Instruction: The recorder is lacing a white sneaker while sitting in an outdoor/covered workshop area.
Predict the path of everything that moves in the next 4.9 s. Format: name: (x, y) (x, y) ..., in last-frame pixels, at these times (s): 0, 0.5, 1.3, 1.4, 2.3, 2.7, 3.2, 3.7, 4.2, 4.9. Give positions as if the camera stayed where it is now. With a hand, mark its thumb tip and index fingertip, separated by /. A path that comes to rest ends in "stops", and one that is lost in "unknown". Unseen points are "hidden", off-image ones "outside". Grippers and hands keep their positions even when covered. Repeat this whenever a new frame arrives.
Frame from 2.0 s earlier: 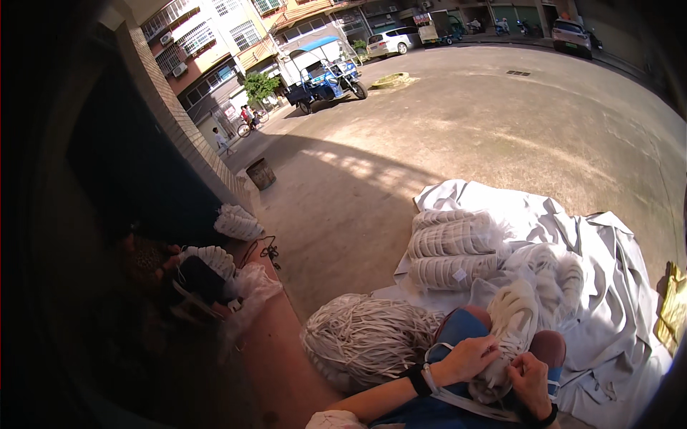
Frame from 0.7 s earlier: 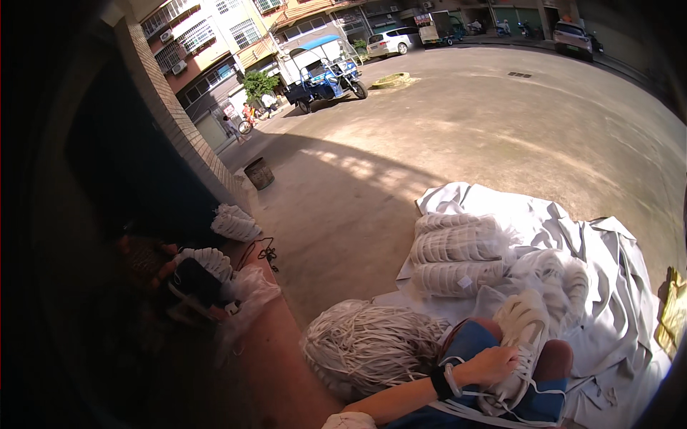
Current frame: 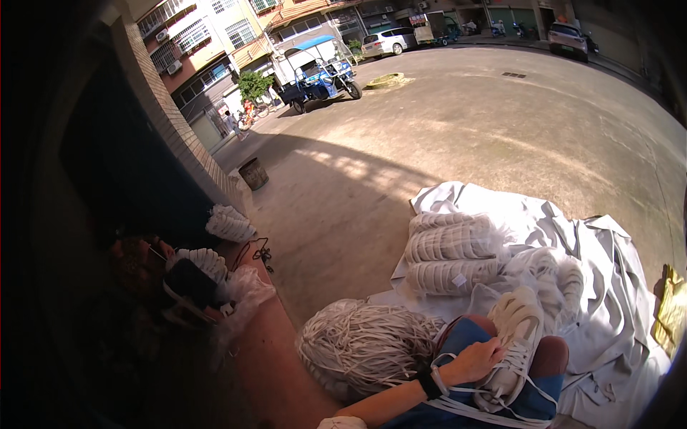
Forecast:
left hand: (504, 353)/(496, 351) (504, 350)/(496, 347) (489, 363)/(478, 362) (489, 375)/(478, 369) (463, 354)/(467, 353) (493, 365)/(496, 358) (491, 366)/(498, 359) (496, 373)/(504, 364) (491, 385)/(492, 379) (501, 360)/(509, 356)
right hand: outside outside/(547, 422) (538, 377)/(540, 372) (531, 380)/(534, 374) (526, 385)/(528, 385) (513, 377)/(516, 377) (517, 375)/(517, 371) (517, 376)/(516, 376) (531, 370)/(528, 370) (510, 370)/(506, 365)

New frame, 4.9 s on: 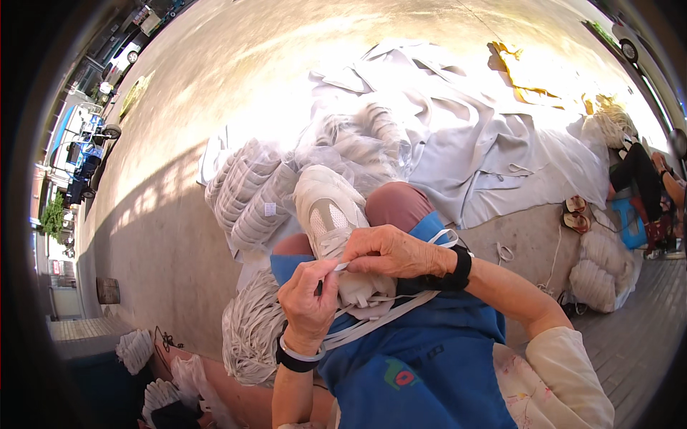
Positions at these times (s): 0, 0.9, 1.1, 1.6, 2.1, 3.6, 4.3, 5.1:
white sneaker: (336, 228) (336, 242) stops
left hand: (331, 270)/(331, 262) (235, 304)/(233, 300) (242, 317)/(236, 307) (320, 294)/(323, 288) (317, 284)/(320, 277) (314, 275)/(314, 271) stops
right hand: (353, 270)/(345, 266) (355, 274)/(350, 266) (377, 260)/(373, 243) (413, 229)/(411, 226) (400, 264)/(392, 258) (377, 253)/(375, 253) (378, 258)/(379, 254) (375, 261)/(378, 259)

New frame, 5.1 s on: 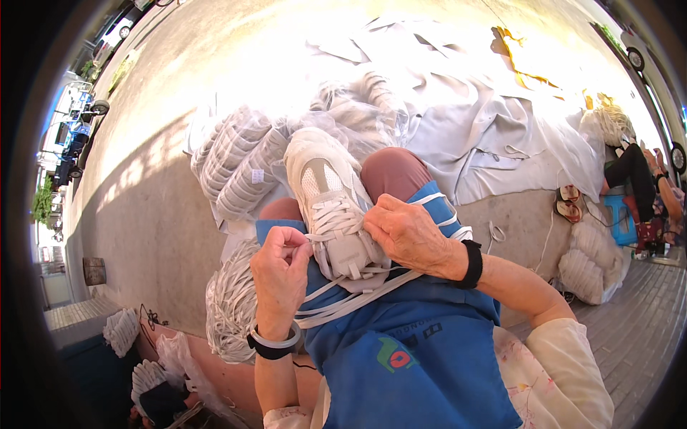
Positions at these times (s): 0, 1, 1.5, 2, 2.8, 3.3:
white sneaker: (333, 209) (334, 208) (329, 198) (333, 195) (331, 199) (337, 207)
left hand: (309, 245)/(302, 242) (332, 266)/(311, 248) (317, 247)/(312, 239) (327, 250)/(316, 243) (363, 265)/(374, 274) (374, 288)/(384, 300)
right hand: (371, 229)/(374, 227) (376, 249)/(363, 231) (342, 262)/(338, 252) (336, 253)/(331, 242) outside unknown

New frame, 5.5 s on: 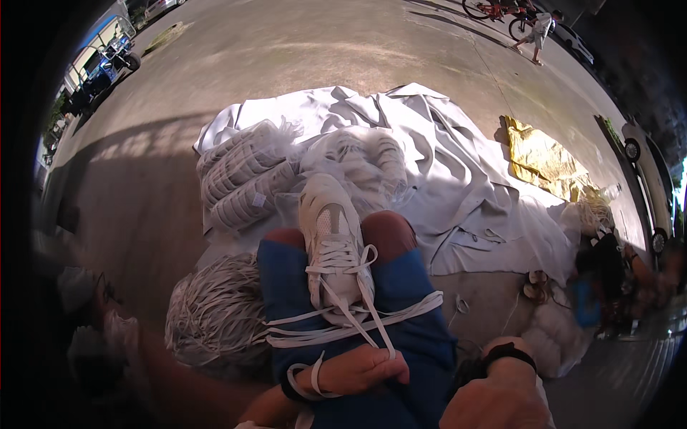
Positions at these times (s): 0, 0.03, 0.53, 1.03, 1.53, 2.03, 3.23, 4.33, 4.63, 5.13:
left hand: (398, 361)/(399, 378) (404, 365)/(405, 381) (428, 398)/(422, 412) (305, 360)/(319, 377) (105, 348)/(114, 356) (305, 295)/(302, 285) (299, 296)/(302, 281) (304, 279)/(302, 271) (303, 278)/(301, 270) (308, 274)/(303, 270)
right hand: outside outside (392, 334)/(377, 337) (378, 320)/(365, 328) (389, 300)/(388, 303) (405, 271)/(405, 276) (399, 305)/(398, 302) (376, 269)/(375, 267) (380, 274)/(383, 275) (380, 269)/(387, 271)

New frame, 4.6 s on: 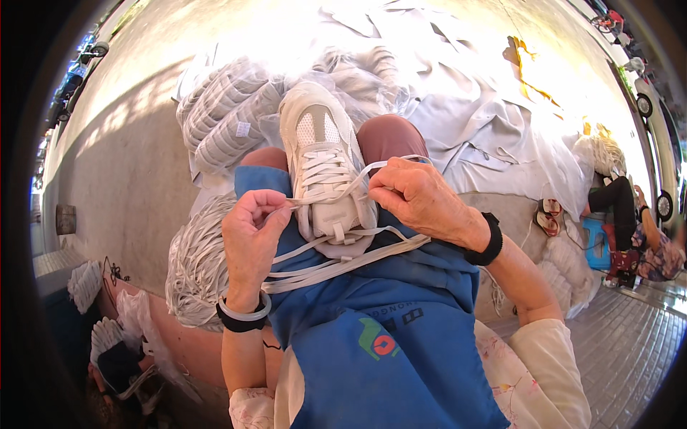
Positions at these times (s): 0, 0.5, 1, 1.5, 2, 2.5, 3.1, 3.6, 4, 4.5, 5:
left hand: (285, 209)/(282, 200) (290, 203)/(282, 199) (298, 201)/(290, 200) (308, 224)/(295, 205) (294, 221)/(307, 201) (307, 206)/(304, 198) (298, 218)/(301, 205) (365, 273)/(362, 266) (349, 239)/(350, 229) (284, 259)/(323, 239) (278, 232)/(288, 232)
right hand: (377, 192)/(382, 194) (377, 187)/(386, 189) (364, 189)/(373, 193) (363, 219)/(363, 197) (367, 215)/(362, 203) (327, 208)/(331, 209) (334, 194)/(328, 197) (348, 184)/(343, 173) (328, 238)/(312, 223) (350, 272)/(337, 256) (398, 218)/(397, 215)

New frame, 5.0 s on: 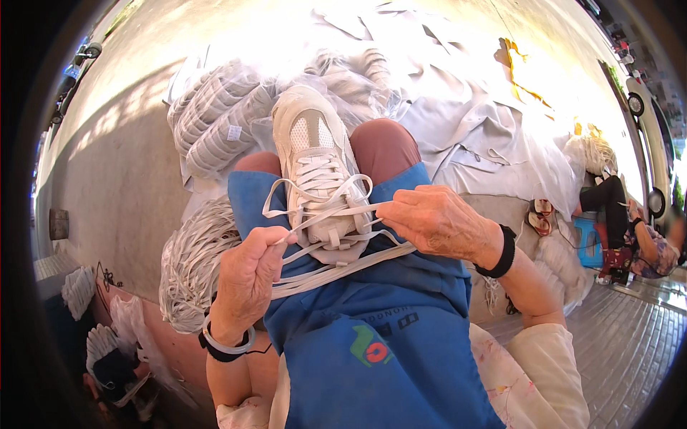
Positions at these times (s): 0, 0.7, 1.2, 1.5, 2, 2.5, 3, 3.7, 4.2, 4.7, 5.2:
white sneaker: (320, 174) (320, 174) (320, 174) (320, 174) (316, 174) (320, 169) (314, 169) (315, 165) (316, 164) (319, 174) (304, 170)
white shoelace: (324, 197) (323, 193) (323, 192) (321, 191) (321, 191) (322, 189) (314, 187) (321, 184) (322, 182) (314, 191) (314, 191)
left hand: (274, 238)/(284, 237) (284, 234)/(285, 224) (279, 229)/(274, 235) (278, 222)/(276, 231) (294, 219)/(288, 225) (299, 241)/(289, 222) (287, 228)/(281, 220) (294, 223)/(291, 217) (302, 231)/(295, 218) (330, 271)/(326, 255) (297, 260)/(293, 246)
right hand: (393, 223)/(392, 220) (383, 209)/(377, 207) (371, 205)/(372, 202) (367, 208)/(368, 205) (363, 215)/(369, 203) (360, 231)/(354, 212) (335, 229)/(337, 219) (310, 235)/(311, 230) (315, 230)/(318, 229) (351, 225)/(354, 169) (326, 201)/(321, 142)

